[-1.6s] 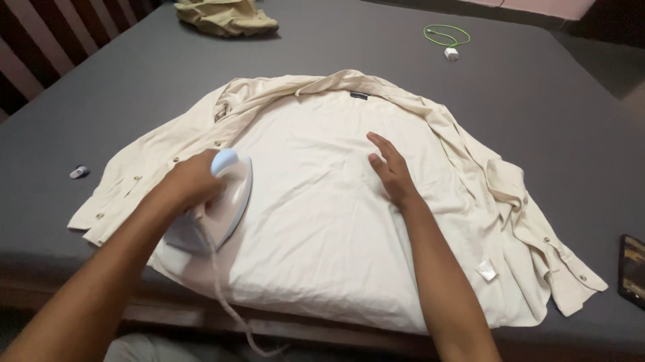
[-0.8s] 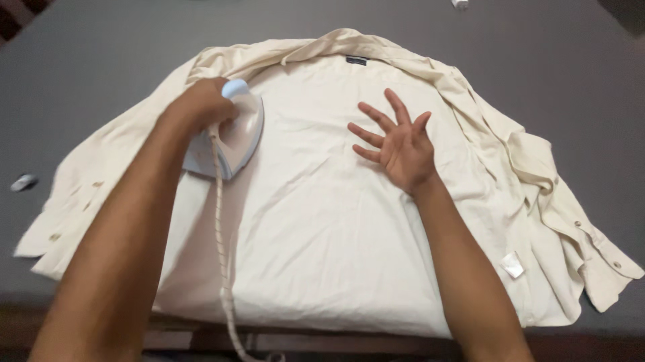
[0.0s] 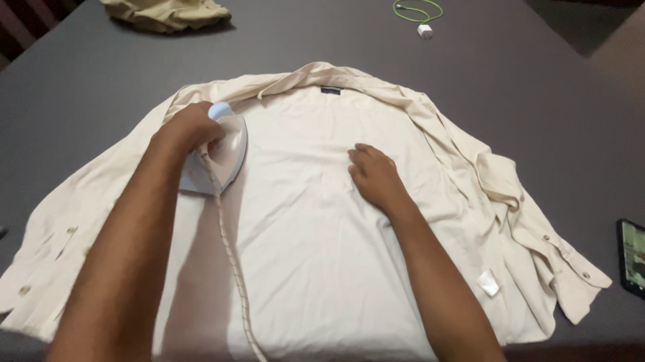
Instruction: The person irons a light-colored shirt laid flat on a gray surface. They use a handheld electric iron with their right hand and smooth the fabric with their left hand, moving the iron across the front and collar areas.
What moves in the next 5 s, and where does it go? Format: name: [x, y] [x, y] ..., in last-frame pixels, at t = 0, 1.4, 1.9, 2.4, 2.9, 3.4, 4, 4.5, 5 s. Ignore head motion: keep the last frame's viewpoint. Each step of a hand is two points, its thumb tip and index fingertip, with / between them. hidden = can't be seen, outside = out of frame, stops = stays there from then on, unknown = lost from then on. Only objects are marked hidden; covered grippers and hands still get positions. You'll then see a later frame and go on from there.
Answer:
white and blue electric iron: [217, 149] [210, 162] [231, 126] [193, 186] [147, 261] [181, 210] [232, 125] [213, 151] [155, 264]
left hand: [211, 143]/[216, 132] [210, 152]/[216, 134] [227, 117]/[231, 101] [191, 173]/[198, 159] [147, 248]/[159, 217] [179, 201]/[189, 177] [229, 117]/[231, 104] [213, 144]/[214, 134] [162, 248]/[163, 222]
right hand: [352, 168]/[349, 154] [350, 171]/[346, 159] [349, 171]/[346, 159] [349, 167]/[345, 155] [345, 164]/[343, 149] [358, 153]/[355, 137] [346, 165]/[343, 156] [348, 163]/[345, 159] [351, 162]/[347, 152]

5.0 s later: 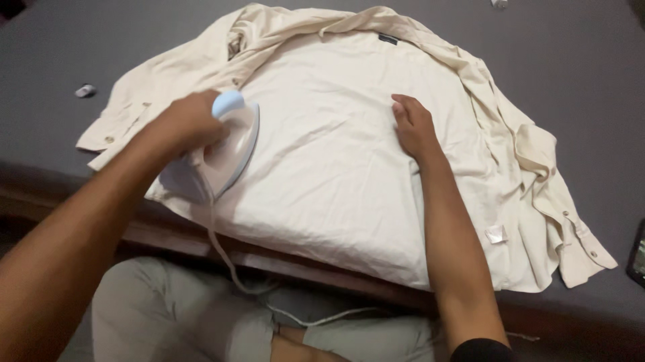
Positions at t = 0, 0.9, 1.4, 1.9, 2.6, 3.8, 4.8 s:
white and blue electric iron: [215, 148] [258, 96] [307, 56] [279, 78] [222, 171] [308, 68] [265, 134]
left hand: [223, 134]/[225, 116] [262, 84]/[269, 71] [307, 45]/[307, 42] [281, 68]/[281, 66] [227, 158]/[234, 136] [303, 59]/[302, 53] [263, 129]/[267, 114]
right hand: [397, 105]/[395, 97] [389, 120]/[399, 101] [390, 124]/[402, 105] [386, 118]/[397, 98] [396, 113]/[405, 99] [395, 124]/[408, 105] [396, 118]/[412, 90]

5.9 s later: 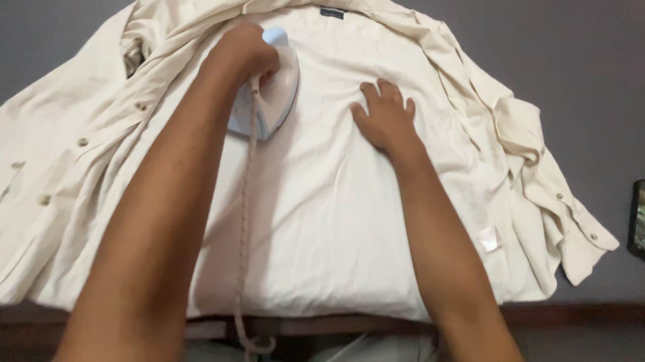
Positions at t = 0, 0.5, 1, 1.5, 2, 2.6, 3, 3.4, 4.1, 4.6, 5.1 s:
white and blue electric iron: [267, 85] [286, 52] [259, 103] [238, 190] [266, 130] [299, 57] [300, 68] [292, 112] [292, 181] [306, 155] [306, 136]
left hand: [263, 77]/[260, 70] [281, 43]/[278, 34] [260, 96]/[256, 81] [243, 168]/[240, 144] [267, 109]/[265, 97] [299, 41]/[297, 36] [301, 53]/[301, 53] [293, 89]/[295, 94] [302, 156]/[292, 144] [300, 82]/[319, 124] [204, 103]/[189, 90]
right hand: [354, 107]/[365, 84] [353, 113]/[365, 89] [349, 101]/[360, 78] [349, 97]/[358, 76] [352, 104]/[360, 82] [351, 111]/[361, 87] [350, 108]/[361, 85] [347, 104]/[356, 82] [351, 102]/[356, 80] [331, 84]/[329, 69] [303, 99]/[313, 66]

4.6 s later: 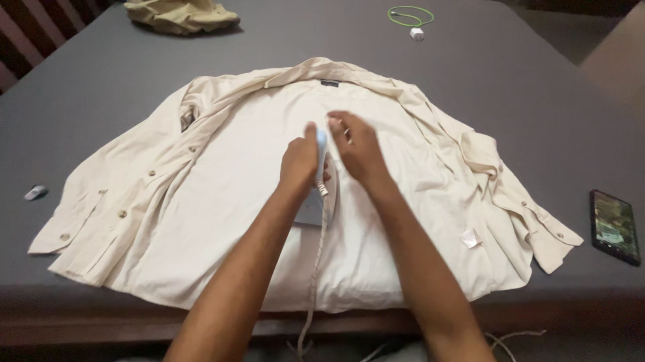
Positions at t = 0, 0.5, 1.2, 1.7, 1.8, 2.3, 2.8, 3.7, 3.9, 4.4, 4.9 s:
white and blue electric iron: [315, 181] [315, 168] [341, 173] [346, 134] [346, 125] [341, 103] [354, 144] [371, 172] [376, 152] [368, 145] [365, 114]
left hand: [310, 125]/[324, 158] [238, 145]/[228, 138] [220, 154]/[212, 147] [282, 137]/[279, 124] [283, 138]/[279, 124] [284, 137]/[279, 122] [283, 139]/[288, 131] [287, 160]/[283, 161] [294, 141]/[300, 134] [337, 105]/[342, 97] [251, 141]/[250, 127]
right hand: [332, 124]/[330, 115] [312, 139]/[319, 117] [347, 145]/[343, 130] [350, 112]/[348, 97] [350, 102]/[347, 86] [346, 87]/[341, 69] [355, 119]/[355, 106] [380, 143]/[378, 127] [383, 125]/[382, 112] [375, 118]/[375, 100] [363, 96]/[362, 77]

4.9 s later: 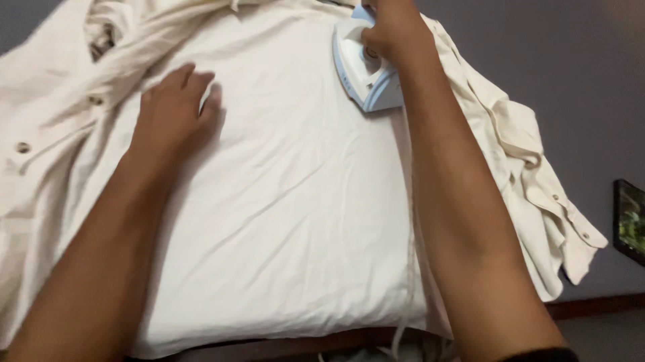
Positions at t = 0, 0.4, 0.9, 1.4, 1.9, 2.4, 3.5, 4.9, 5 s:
white and blue electric iron: [367, 60] [357, 49] [366, 91] [409, 229] [408, 126] [374, 56] [421, 207] [413, 59] [412, 56]
left hand: [216, 94]/[212, 72] [210, 101]/[208, 85] [195, 96]/[206, 94] [195, 117]/[194, 131] [189, 117]/[202, 115] [200, 103]/[216, 95] [196, 109]/[202, 113] [190, 91]/[189, 85] [190, 88]/[187, 83]
right hand: [367, 34]/[367, 5] [363, 32]/[360, 1] [371, 73]/[371, 46] [406, 200]/[419, 159] [419, 111]/[422, 70] [380, 44]/[372, 3] [425, 178]/[431, 130] [425, 45]/[424, 10] [422, 43]/[423, 9]

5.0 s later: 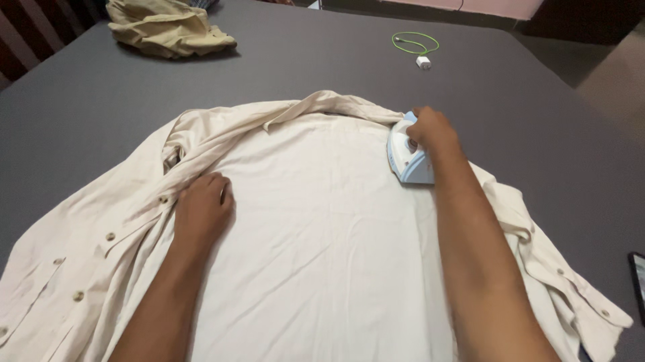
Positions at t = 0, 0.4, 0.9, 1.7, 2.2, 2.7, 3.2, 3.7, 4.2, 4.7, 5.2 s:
white and blue electric iron: [410, 149] [427, 187] [471, 311] [430, 164] [419, 145] [452, 233] [488, 317] [443, 183] [413, 146] [439, 230] [467, 317]
left hand: [228, 187]/[227, 183] [222, 185]/[226, 173] [213, 194]/[225, 186] [136, 173]/[127, 151] [158, 169]/[140, 146] [111, 189]/[120, 161] [139, 182]/[146, 162] [134, 173]/[146, 148] [225, 200]/[218, 172] [197, 193]/[206, 180] [194, 192]/[205, 181]
right hand: [416, 139]/[414, 114] [431, 171]/[431, 138] [475, 285]/[480, 241] [435, 153]/[431, 120] [420, 132]/[420, 110] [456, 218]/[454, 177] [494, 298]/[496, 242] [444, 168]/[444, 134] [417, 141]/[420, 134] [438, 212]/[444, 179] [472, 297]/[463, 239]

